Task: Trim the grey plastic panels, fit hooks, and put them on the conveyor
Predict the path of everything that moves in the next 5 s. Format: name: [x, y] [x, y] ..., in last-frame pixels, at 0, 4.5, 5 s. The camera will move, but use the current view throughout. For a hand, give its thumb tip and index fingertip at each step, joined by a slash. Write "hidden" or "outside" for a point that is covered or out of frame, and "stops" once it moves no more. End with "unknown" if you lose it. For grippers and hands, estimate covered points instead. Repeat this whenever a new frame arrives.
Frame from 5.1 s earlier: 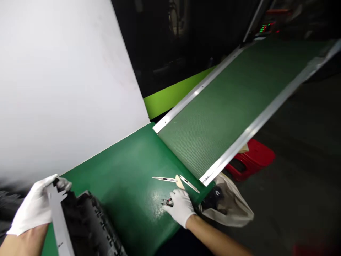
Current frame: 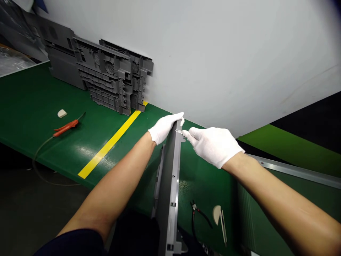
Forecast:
grey plastic panel: [169, 191] [173, 198] [173, 198]
metal trimming knife: [185, 135] hidden [192, 250]
left hand: [186, 110]/[182, 125] [181, 120]/[170, 121] [182, 119]/[172, 122]

